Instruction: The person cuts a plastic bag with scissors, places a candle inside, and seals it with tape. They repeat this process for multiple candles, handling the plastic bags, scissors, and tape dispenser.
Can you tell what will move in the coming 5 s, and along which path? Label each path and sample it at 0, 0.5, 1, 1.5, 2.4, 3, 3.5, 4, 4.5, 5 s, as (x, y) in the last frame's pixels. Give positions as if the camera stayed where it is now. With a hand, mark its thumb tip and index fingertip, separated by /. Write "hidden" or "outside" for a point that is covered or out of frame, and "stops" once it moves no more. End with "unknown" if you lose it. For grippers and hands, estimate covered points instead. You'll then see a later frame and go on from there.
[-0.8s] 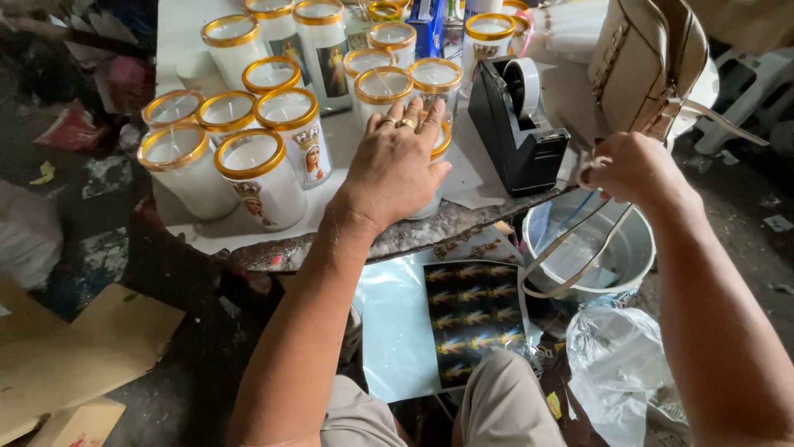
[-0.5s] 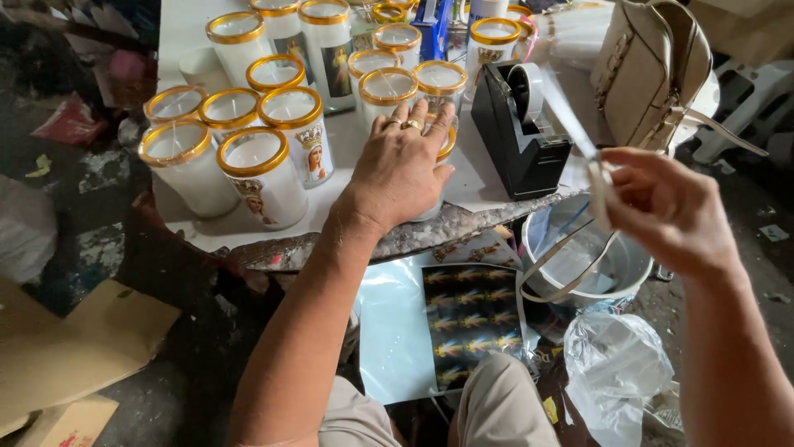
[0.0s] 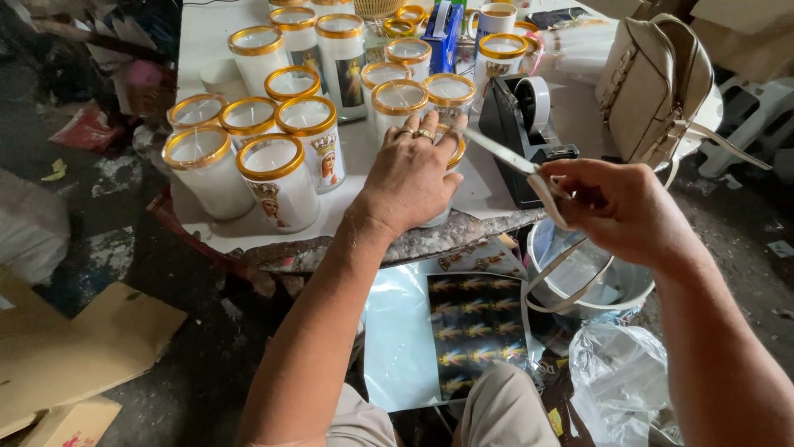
scissors with pale handles: (527, 169) (533, 159) (583, 171) stops
white candle with gold rim: (438, 181) (438, 181) (438, 181) (438, 181) (428, 180) (421, 168) (419, 162) (418, 162) (422, 161) (425, 159)
strip of clear tape: hidden hidden hidden hidden hidden hidden hidden (558, 142) (540, 150) hidden
left hand: (459, 176)/(462, 118) (459, 175)/(462, 116) (453, 180)/(446, 94) (449, 184)/(442, 93) (450, 181)/(442, 95) (461, 161)/(387, 103) (449, 156)/(387, 110) (449, 165)/(385, 113) stops
right hand: (560, 207)/(541, 170) (566, 188)/(551, 160) (580, 158)/(594, 163) (477, 123)/(473, 123) (468, 158)/(464, 172) (454, 165)/(458, 185) (558, 127)/(558, 126) (573, 160)/(595, 135) (565, 183)/(552, 150) (450, 180)/(429, 152)

